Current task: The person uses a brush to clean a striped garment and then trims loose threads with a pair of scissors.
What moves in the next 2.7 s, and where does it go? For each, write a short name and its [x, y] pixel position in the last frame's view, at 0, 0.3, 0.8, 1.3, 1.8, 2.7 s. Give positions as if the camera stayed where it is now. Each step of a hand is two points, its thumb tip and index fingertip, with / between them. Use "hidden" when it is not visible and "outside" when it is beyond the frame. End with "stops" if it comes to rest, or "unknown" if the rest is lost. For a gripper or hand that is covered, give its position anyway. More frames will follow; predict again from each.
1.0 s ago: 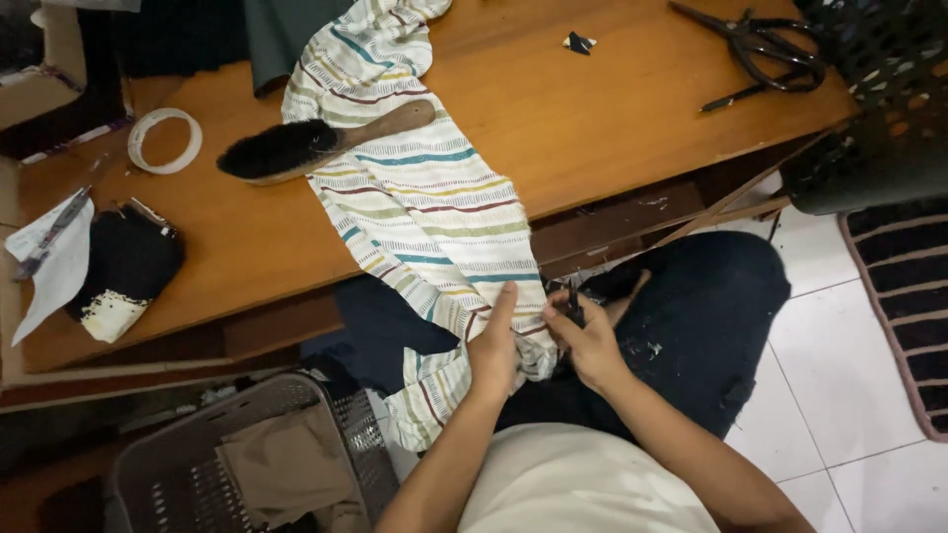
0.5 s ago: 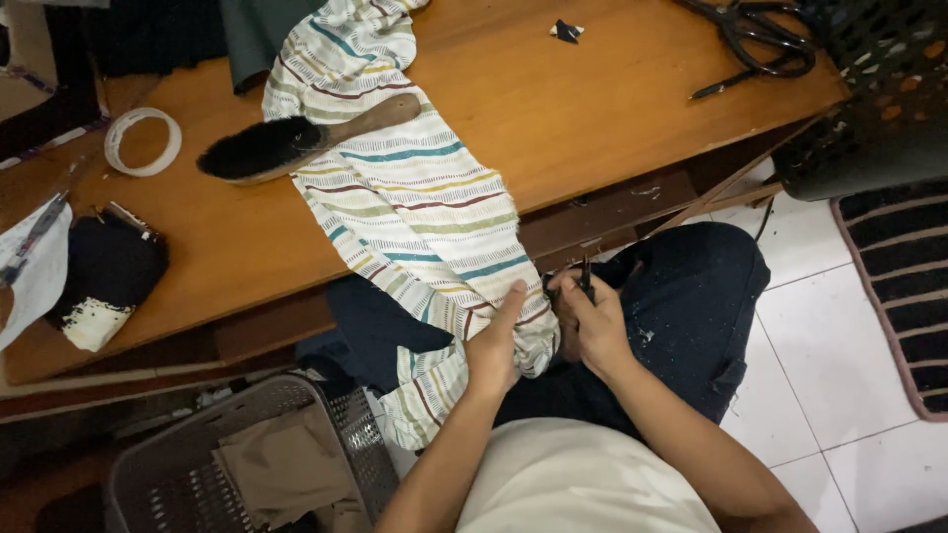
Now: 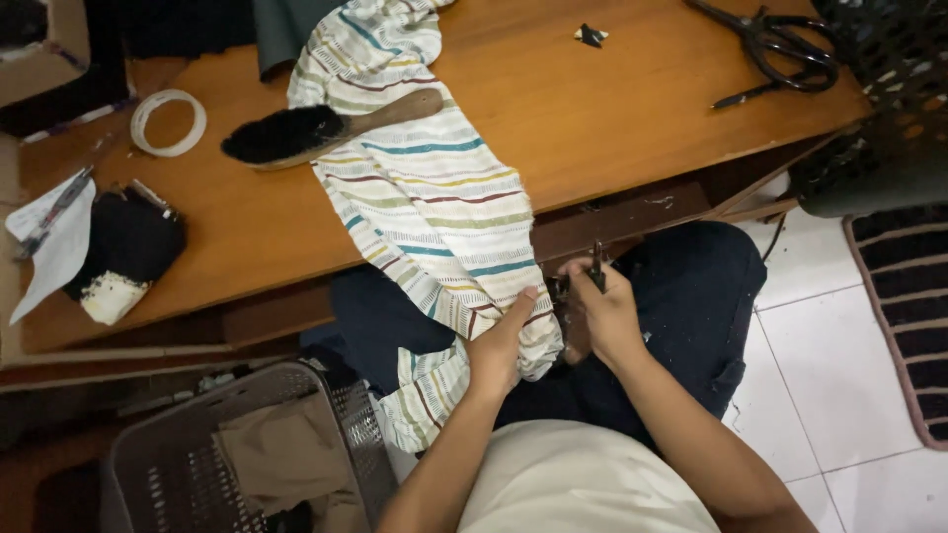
small black thread snips: [597, 269] [580, 290] [586, 281] [594, 276] [591, 277] [591, 324]
left hand: [547, 287]/[507, 277] [546, 290]/[510, 275] [542, 296]/[510, 278] [558, 293]/[531, 276] [567, 286]/[521, 276] [548, 291]/[536, 270]
right hand: [572, 270]/[565, 273] [540, 294]/[545, 287] [552, 281]/[552, 281] [562, 275]/[560, 273] [558, 280]/[559, 276] [557, 326]/[569, 327]

